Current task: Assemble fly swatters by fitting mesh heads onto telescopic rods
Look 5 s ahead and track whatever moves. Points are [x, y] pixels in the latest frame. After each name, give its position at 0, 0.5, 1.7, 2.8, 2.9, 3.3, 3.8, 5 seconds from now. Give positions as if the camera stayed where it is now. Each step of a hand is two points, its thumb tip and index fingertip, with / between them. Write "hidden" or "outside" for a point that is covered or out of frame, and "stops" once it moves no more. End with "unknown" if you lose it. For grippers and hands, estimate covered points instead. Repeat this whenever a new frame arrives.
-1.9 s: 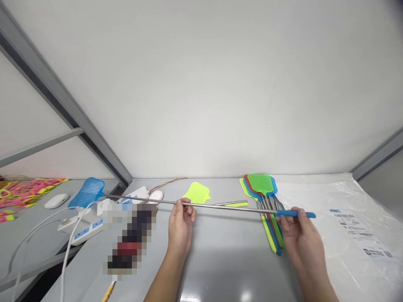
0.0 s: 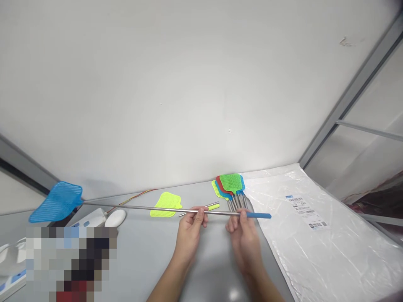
blue telescopic fly swatter: [154, 209] [133, 205] [162, 209] [189, 212] [187, 212] [203, 203] [209, 208] [235, 196]
left hand: [204, 210]/[208, 210] [188, 210]/[194, 209] [194, 213]/[202, 212] [195, 214]/[203, 211] [190, 212]/[198, 209] [142, 203]/[151, 209] [177, 207]/[181, 201] [196, 213]/[204, 212]
right hand: [243, 212]/[238, 212] [249, 212]/[244, 215] [240, 217]/[235, 221] [240, 218]/[236, 222] [241, 219]/[237, 223] [257, 216]/[253, 220] [247, 217]/[243, 220] [242, 219]/[244, 213]

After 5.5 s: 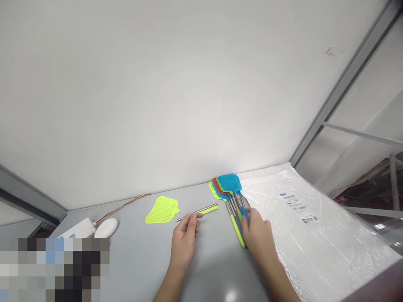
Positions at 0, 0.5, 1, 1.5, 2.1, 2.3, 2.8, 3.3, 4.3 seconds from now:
metal telescopic rod: [198, 211] [198, 211] [198, 211] [198, 211] [198, 211] [198, 211] [186, 212] [208, 199] [214, 198]
neon yellow handle grip: [208, 211] [208, 211] [208, 211] [208, 211] [208, 211] [208, 211] [203, 224] [196, 243] [196, 227]
left hand: [197, 215]/[202, 215] [183, 213]/[190, 210] [175, 220]/[177, 212] [168, 232]/[167, 229] [183, 231]/[184, 224] [181, 229]/[182, 228] [163, 223]/[169, 221] [198, 245]/[196, 234] [197, 234]/[198, 236]
right hand: [246, 216]/[246, 213] [234, 216]/[234, 213] [188, 234]/[189, 213] [189, 233]/[194, 213] [194, 230]/[197, 209] [201, 224]/[202, 211] [195, 225]/[193, 226] [200, 217]/[198, 219] [202, 218]/[199, 227]

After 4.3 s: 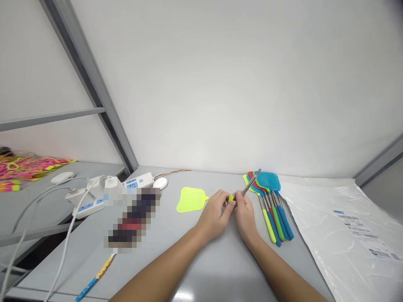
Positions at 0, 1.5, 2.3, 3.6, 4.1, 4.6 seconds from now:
metal telescopic rod: [249, 185] [254, 183] [241, 181] [241, 192] [241, 194] [216, 177]
neon yellow handle grip: [230, 199] [234, 206] hidden hidden hidden hidden
left hand: [233, 202]/[233, 206] [236, 207]/[236, 214] [232, 199]/[234, 207] [232, 201]/[234, 210] [231, 202]/[234, 211] [215, 184]/[216, 196]
right hand: [239, 191]/[233, 200] [243, 187]/[241, 198] [231, 194]/[231, 189] [248, 185]/[253, 179] [250, 182]/[255, 186] [228, 195]/[224, 188]

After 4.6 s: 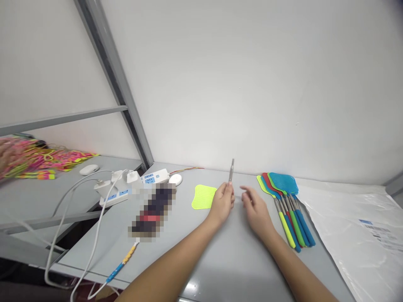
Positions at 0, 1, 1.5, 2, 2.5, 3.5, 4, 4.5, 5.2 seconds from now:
neon yellow mesh swatter head: [204, 197] [224, 209] [229, 213] [237, 211] [280, 178] [276, 180] [274, 180] [270, 179] [267, 179]
metal telescopic rod: [230, 176] [220, 178] [224, 179] [221, 177] [244, 203] [244, 204] [242, 204] stops
neon yellow handle grip: hidden [219, 190] [223, 192] [217, 198] [225, 218] [224, 218] [223, 219] [221, 222] [220, 225]
left hand: [232, 183]/[233, 195] [220, 177]/[222, 191] [223, 177]/[225, 192] [221, 175]/[223, 188] [245, 201]/[248, 212] [244, 200]/[248, 211] [243, 201]/[247, 212] [242, 203]/[244, 212] [242, 203]/[243, 214]
right hand: [245, 195]/[240, 188] [232, 203]/[233, 202] [227, 212]/[239, 207] [243, 199]/[241, 211] [289, 181]/[279, 189] [285, 182]/[276, 184] [282, 182]/[274, 183] [277, 181]/[271, 185] [272, 182]/[274, 196]

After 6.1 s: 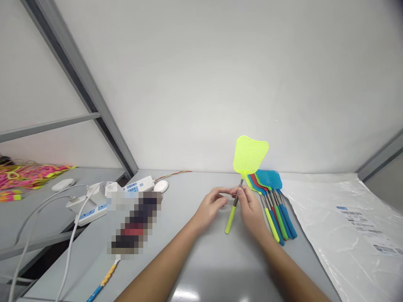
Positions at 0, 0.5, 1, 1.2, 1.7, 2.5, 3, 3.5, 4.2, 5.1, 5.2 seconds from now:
neon yellow mesh swatter head: [249, 155] [203, 174] [193, 175] [196, 174] [199, 175] [192, 173] [202, 162] [211, 165] [194, 177] [175, 171] [179, 173]
metal telescopic rod: [237, 195] [221, 209] [213, 203] [216, 204] [219, 203] [211, 196] [210, 190] [218, 194] [222, 195] [210, 192] [213, 192]
neon yellow handle grip: [230, 220] [238, 245] hidden hidden hidden [219, 207] [217, 209] [222, 218] [234, 202] hidden hidden
left hand: [228, 197]/[231, 193] [209, 182]/[216, 185] [199, 179]/[207, 180] [202, 180]/[211, 182] [206, 182]/[214, 186] [204, 182]/[210, 187] [213, 186]/[218, 190] [216, 186]/[221, 190] [208, 185]/[213, 183] [190, 176]/[194, 177] [196, 178]/[200, 180]
right hand: [239, 190]/[235, 198] [220, 206]/[217, 213] [218, 212]/[216, 222] [219, 212]/[217, 221] [220, 210]/[219, 220] [219, 210]/[218, 217] [218, 218]/[226, 226] [221, 214]/[224, 220] [232, 202]/[231, 203] [228, 205]/[228, 208] [230, 205]/[229, 208]

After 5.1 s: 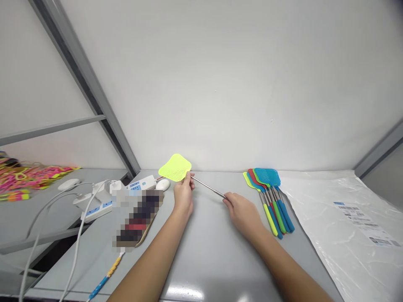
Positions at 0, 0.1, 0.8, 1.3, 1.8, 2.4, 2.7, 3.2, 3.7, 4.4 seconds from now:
neon yellow mesh swatter head: [176, 168] [180, 169] [168, 165] [172, 158] [151, 159] [114, 149] [118, 149] [112, 158] [129, 170] [115, 167]
metal telescopic rod: [210, 188] [213, 188] [209, 185] [218, 188] [215, 189] [198, 183] [200, 182] [203, 183] [222, 191] [210, 188]
neon yellow handle grip: hidden hidden hidden [261, 218] [270, 215] [270, 212] [272, 212] [277, 207] [298, 209] [292, 209]
left hand: [191, 172]/[194, 174] [196, 174]/[200, 177] [197, 175]/[202, 179] [213, 179]/[218, 185] [207, 178]/[212, 185] [177, 168]/[184, 176] [195, 174]/[202, 181] [190, 174]/[200, 179] [217, 186]/[228, 190] [155, 170]/[165, 177]
right hand: [227, 200]/[227, 203] [229, 200]/[228, 203] [230, 199]/[228, 202] [225, 196]/[225, 199] [231, 198]/[230, 202] [228, 198]/[228, 201] [231, 198]/[232, 201] [235, 194]/[236, 197] [234, 195]/[234, 198] [229, 195]/[231, 197]

